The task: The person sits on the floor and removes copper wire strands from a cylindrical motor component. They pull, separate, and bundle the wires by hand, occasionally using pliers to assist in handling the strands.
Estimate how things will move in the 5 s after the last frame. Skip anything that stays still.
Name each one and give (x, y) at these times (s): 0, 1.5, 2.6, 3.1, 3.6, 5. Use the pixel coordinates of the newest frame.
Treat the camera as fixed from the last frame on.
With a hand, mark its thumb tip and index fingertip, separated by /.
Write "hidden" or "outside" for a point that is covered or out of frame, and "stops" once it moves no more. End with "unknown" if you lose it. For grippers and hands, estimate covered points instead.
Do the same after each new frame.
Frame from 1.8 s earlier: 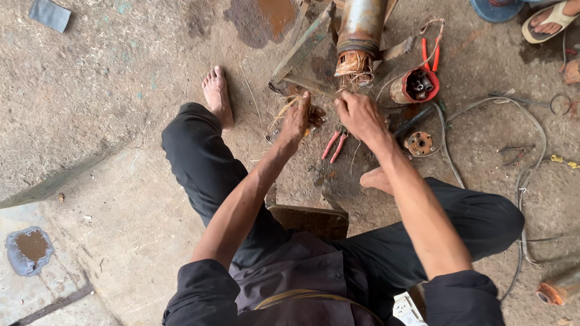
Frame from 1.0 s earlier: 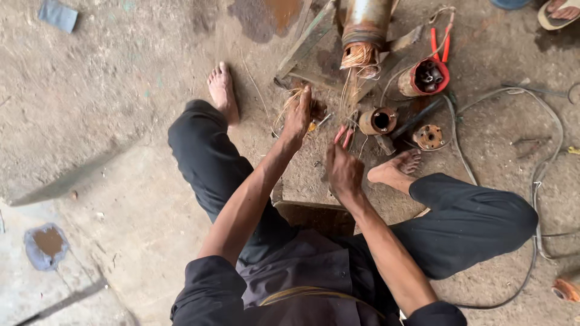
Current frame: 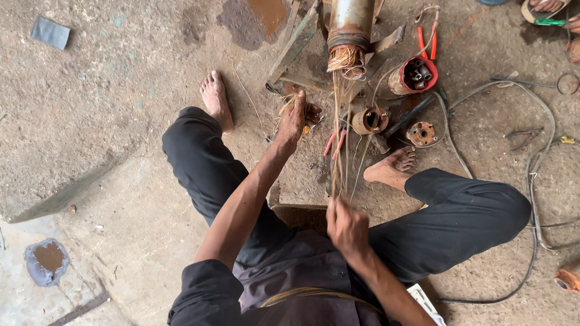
bundle of copper wire: (288, 109) (282, 105) (315, 139) (306, 125) (299, 124) (290, 99)
left hand: (300, 91)/(317, 110) (273, 70)/(293, 91) (328, 126)/(327, 141) (316, 123)/(320, 135) (311, 119)/(309, 136) (297, 91)/(308, 102)

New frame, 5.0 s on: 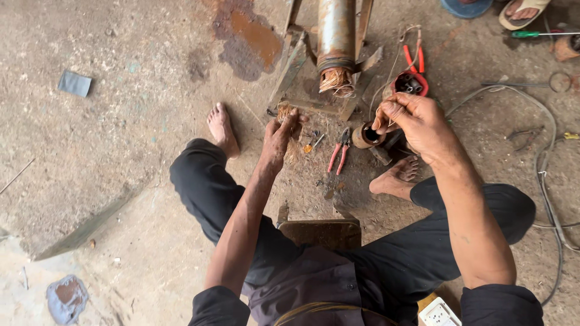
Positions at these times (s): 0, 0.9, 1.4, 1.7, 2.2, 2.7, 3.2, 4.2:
bundle of copper wire: (288, 120) (294, 122) (290, 123) (291, 121) (297, 146) (299, 137) (318, 137) (326, 120)
left hand: (294, 112)/(306, 121) (305, 117)/(297, 136) (296, 118)/(291, 137) (304, 132)/(302, 141) (313, 147)/(306, 155) (303, 130)/(297, 142) (308, 134)/(316, 140) (313, 121)/(317, 129)
right hand: (385, 104)/(378, 113) (354, 95)/(350, 102) (332, 157)/(330, 156) (330, 159)/(339, 123) (303, 157)/(301, 139) (309, 143)/(304, 133) (331, 134)/(324, 127) (338, 122)/(327, 118)

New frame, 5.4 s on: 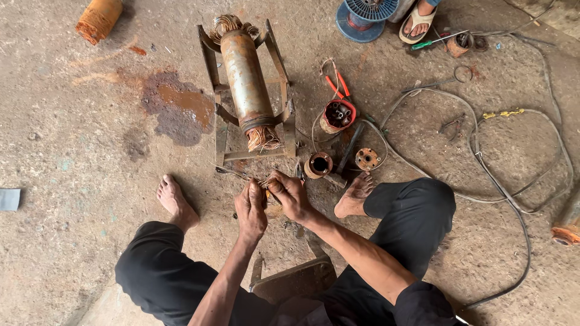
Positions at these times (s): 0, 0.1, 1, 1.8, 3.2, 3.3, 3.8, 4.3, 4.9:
bundle of copper wire: (266, 184) (265, 184) (262, 180) (268, 159) (254, 160) (255, 158) (271, 155) (292, 154) (220, 135)
left hand: (253, 186)/(261, 199) (253, 183)/(261, 200) (240, 173)/(250, 192) (244, 175)/(261, 191) (264, 167)/(271, 165) (266, 168)/(273, 167) (276, 173)/(286, 175) (291, 179)/(299, 179) (228, 163)/(243, 170)
right hand: (275, 181)/(273, 190) (275, 181)/(275, 194) (284, 183)/(280, 195) (297, 190)/(291, 203) (286, 204)/(281, 193) (284, 205)/(280, 196) (292, 194)/(293, 182) (299, 142)/(295, 138) (268, 151)/(260, 102)

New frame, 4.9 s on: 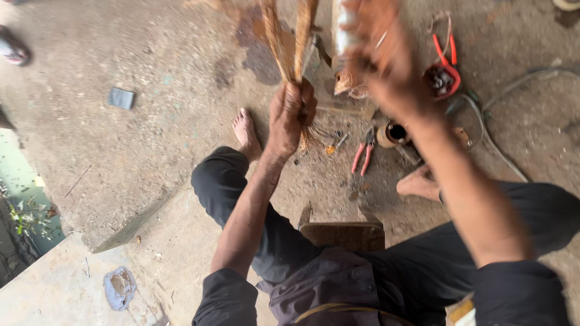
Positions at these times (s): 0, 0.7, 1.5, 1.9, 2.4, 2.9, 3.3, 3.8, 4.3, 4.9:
bundle of copper wire: (290, 54) (250, 45) (251, 57) (284, 50) (265, 67) (197, 56) (209, 48) (298, 51) (314, 75) (327, 67)
left hand: (292, 88)/(306, 101) (243, 48)/(264, 63) (292, 77)/(295, 103) (286, 110)/(313, 68) (233, 32)/(256, 62) (131, 15)/(170, 42) (178, 16)/(208, 40) (301, 72)/(317, 88) (313, 98)/(319, 113) (307, 97)/(303, 126)
right hand: (341, 76)/(347, 15) (304, 132)/(315, 143) (311, 128)/(313, 136) (314, 134)/(321, 148) (308, 141)/(312, 137) (365, 154)/(357, 153) (384, 164)/(371, 135) (309, 83)/(311, 82) (336, 53)/(331, 57) (385, 59)/(386, 49)

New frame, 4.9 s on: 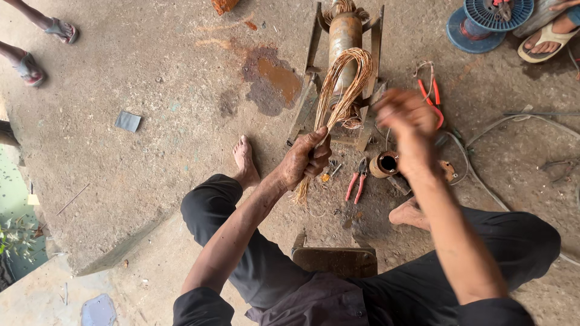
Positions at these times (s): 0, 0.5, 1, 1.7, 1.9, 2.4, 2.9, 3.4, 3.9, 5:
bundle of copper wire: (337, 104) (363, 120) (368, 134) (370, 138) (372, 141) (363, 122) (356, 148) (364, 169) (367, 172) (355, 119)
left hand: (319, 128)/(313, 153) (337, 148)/(323, 172) (343, 157)/(336, 179) (343, 160)/(338, 183) (341, 162)/(341, 183) (341, 160)/(341, 161) (343, 162)/(342, 163) (345, 182)/(342, 184) (325, 176)/(322, 171) (334, 163)/(334, 188)
right hand: (387, 101)/(389, 93) (374, 122)/(377, 98) (388, 137)/(380, 116) (392, 142)/(388, 134) (388, 139)/(384, 129) (364, 147)/(362, 149) (362, 145)/(363, 126) (380, 154)/(383, 147) (411, 176)/(416, 161) (369, 173)/(395, 148)

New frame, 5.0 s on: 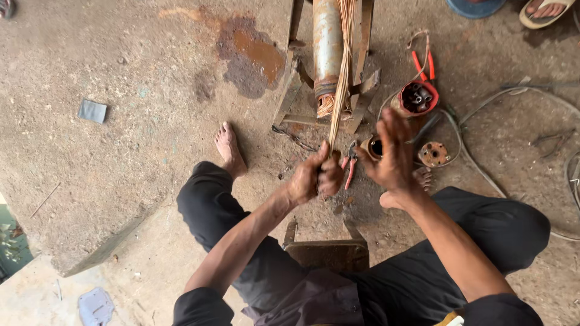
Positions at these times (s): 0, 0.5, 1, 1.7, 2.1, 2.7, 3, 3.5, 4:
bundle of copper wire: (341, 91) (302, 85) (302, 83) (264, 86) (255, 102) (296, 84) (283, 85) (360, 84) (327, 78)
left hand: (319, 144)/(319, 171) (306, 117)/(319, 137) (315, 124)/(326, 140) (310, 124)/(323, 135) (310, 132)/(325, 143) (340, 143)/(354, 130) (343, 150)/(355, 137) (354, 165)/(359, 155) (329, 132)/(335, 148)
right hand: (358, 150)/(385, 124) (327, 181)/(333, 168) (330, 171)/(329, 169) (396, 178)/(424, 130) (423, 155)/(411, 108) (331, 179)/(341, 143) (341, 156)/(348, 145) (340, 158)/(335, 153) (381, 170)/(382, 151)

